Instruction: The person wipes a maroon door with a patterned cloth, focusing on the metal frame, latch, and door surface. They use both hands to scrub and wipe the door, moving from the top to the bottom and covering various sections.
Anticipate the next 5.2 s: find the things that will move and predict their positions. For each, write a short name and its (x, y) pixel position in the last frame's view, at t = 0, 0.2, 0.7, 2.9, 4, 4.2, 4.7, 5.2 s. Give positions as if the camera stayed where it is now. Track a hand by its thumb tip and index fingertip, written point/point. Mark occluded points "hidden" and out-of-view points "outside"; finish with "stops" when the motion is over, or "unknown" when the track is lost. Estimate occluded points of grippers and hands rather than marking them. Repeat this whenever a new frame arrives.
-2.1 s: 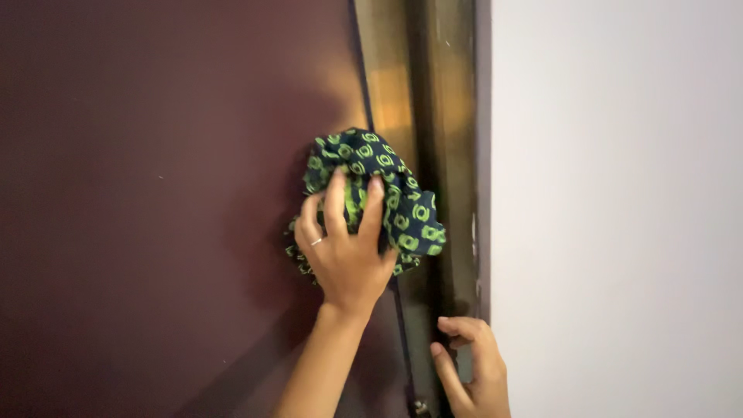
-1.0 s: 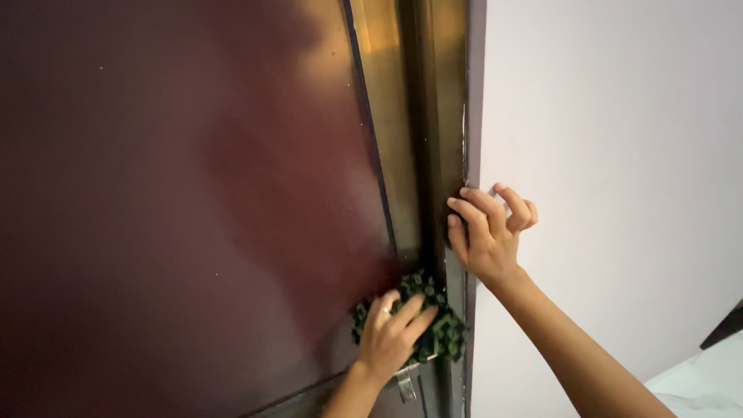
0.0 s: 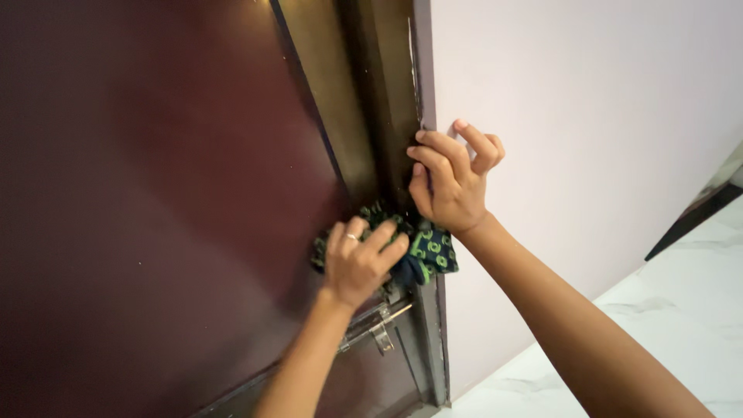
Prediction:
navy cloth with green pattern: (387, 246) (371, 211) (363, 213) (218, 327) outside outside (309, 324) (250, 374)
left hand: (393, 252)/(405, 237) (379, 208)/(387, 198) (368, 221)/(377, 196) outside outside outside (173, 392)/(188, 365) outside
right hand: (423, 160)/(414, 151) (429, 158)/(421, 151) (421, 171)/(416, 160) (213, 345)/(195, 333) outside outside (297, 357)/(282, 350) (226, 406)/(212, 398)

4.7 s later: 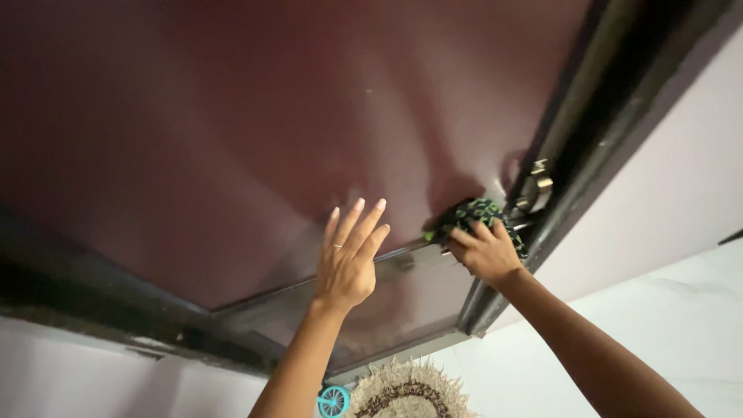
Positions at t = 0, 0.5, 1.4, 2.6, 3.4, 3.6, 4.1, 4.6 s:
navy cloth with green pattern: (478, 226) (440, 258) hidden hidden hidden hidden hidden hidden
left hand: (366, 246)/(384, 228) (324, 349)/(334, 324) unknown
right hand: (457, 253)/(444, 240) (412, 277)/(401, 266) unknown

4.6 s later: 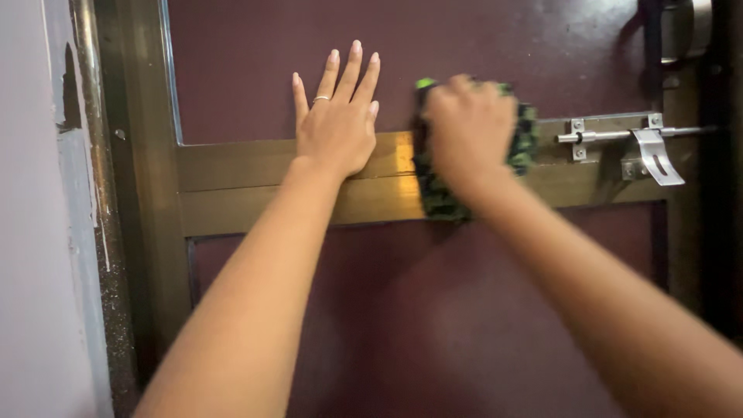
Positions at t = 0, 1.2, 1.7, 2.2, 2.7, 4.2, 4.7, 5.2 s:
navy cloth with green pattern: (472, 146) (516, 134) (512, 148) (511, 124) (519, 121) (513, 139) (532, 122) (551, 111)
left hand: (372, 107)/(373, 58) (320, 158)/(305, 119) (379, 126)/(355, 83) (426, 110)/(416, 61) stops
right hand: (438, 107)/(446, 109) (512, 86)/(511, 74) (481, 106)/(489, 86) (478, 78)/(486, 60) (484, 72)/(482, 62) (474, 101)/(475, 85) (495, 75)/(500, 60) (538, 57)/(545, 37)

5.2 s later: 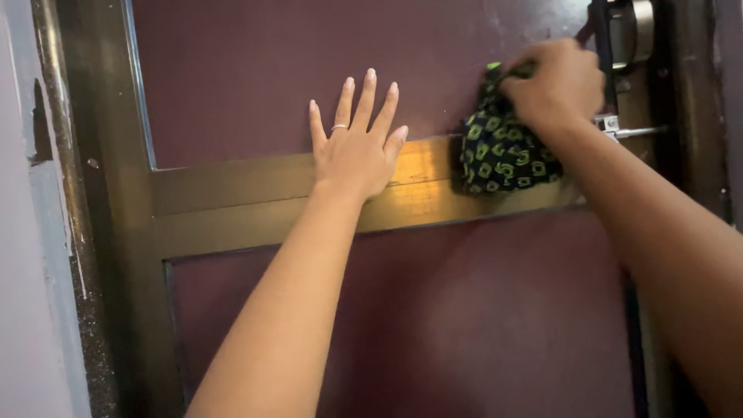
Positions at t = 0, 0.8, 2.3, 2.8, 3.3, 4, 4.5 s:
navy cloth with green pattern: (517, 134) (498, 144) (509, 151) (496, 152) (503, 154) (493, 161) (492, 159)
right hand: (504, 86)/(509, 68) (455, 107)/(451, 104) (476, 132)/(457, 122) (467, 115)/(459, 102) (470, 130)/(454, 119) (446, 121)/(474, 107) (450, 115)/(473, 106)

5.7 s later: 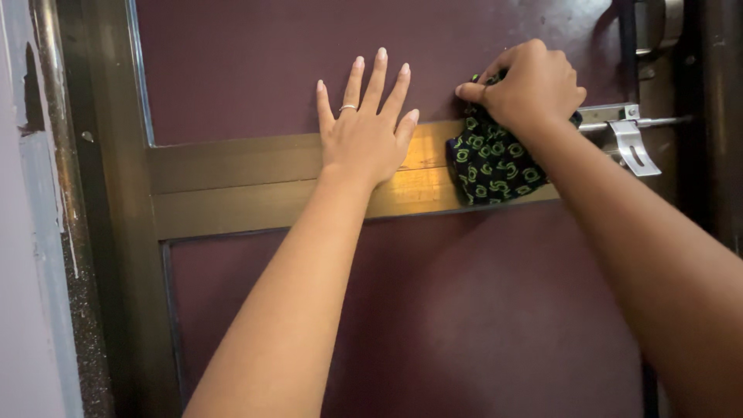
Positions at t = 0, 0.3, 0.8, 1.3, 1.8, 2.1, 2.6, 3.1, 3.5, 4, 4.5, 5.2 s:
navy cloth with green pattern: (505, 139) (507, 142) (510, 144) (512, 139) (508, 141) (509, 140) (399, 207) (375, 194) (397, 191) (408, 210) (437, 190) (499, 156)
left hand: (413, 115)/(404, 67) (414, 116)/(405, 69) (415, 118)/(409, 70) (416, 118)/(409, 71) (414, 116)/(407, 69) (412, 116)/(407, 69) (333, 93)/(321, 35) (233, 159)/(228, 102) (266, 171)/(239, 119) (264, 189)/(238, 139) (262, 189)/(238, 142) (413, 158)/(409, 108)
right hand: (464, 94)/(488, 85) (472, 92)/(492, 83) (467, 108)/(464, 103) (471, 97)/(469, 99) (475, 105)/(465, 108) (472, 105)/(464, 101) (353, 165)/(347, 146) (344, 166)/(328, 150) (372, 160)/(369, 157) (379, 173)/(362, 164) (406, 160)/(391, 158) (481, 114)/(475, 110)

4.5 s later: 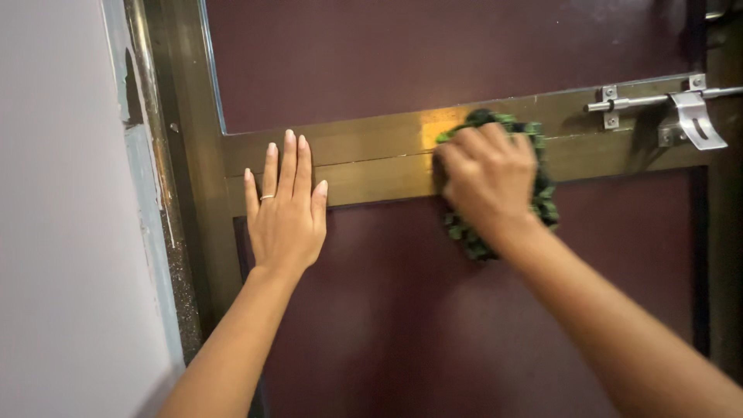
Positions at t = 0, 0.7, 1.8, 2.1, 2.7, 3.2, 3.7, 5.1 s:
navy cloth with green pattern: (495, 183) (566, 145) (691, 232) outside outside outside outside outside
left hand: (323, 185)/(302, 141) (469, 151)/(466, 100) (562, 156)/(574, 103) (611, 149)/(606, 85) (736, 234)/outside (729, 241)/outside (741, 234)/outside (735, 253)/outside
right hand: (462, 153)/(447, 152) (545, 101)/(539, 97) (650, 189)/(635, 172) outside outside outside outside outside

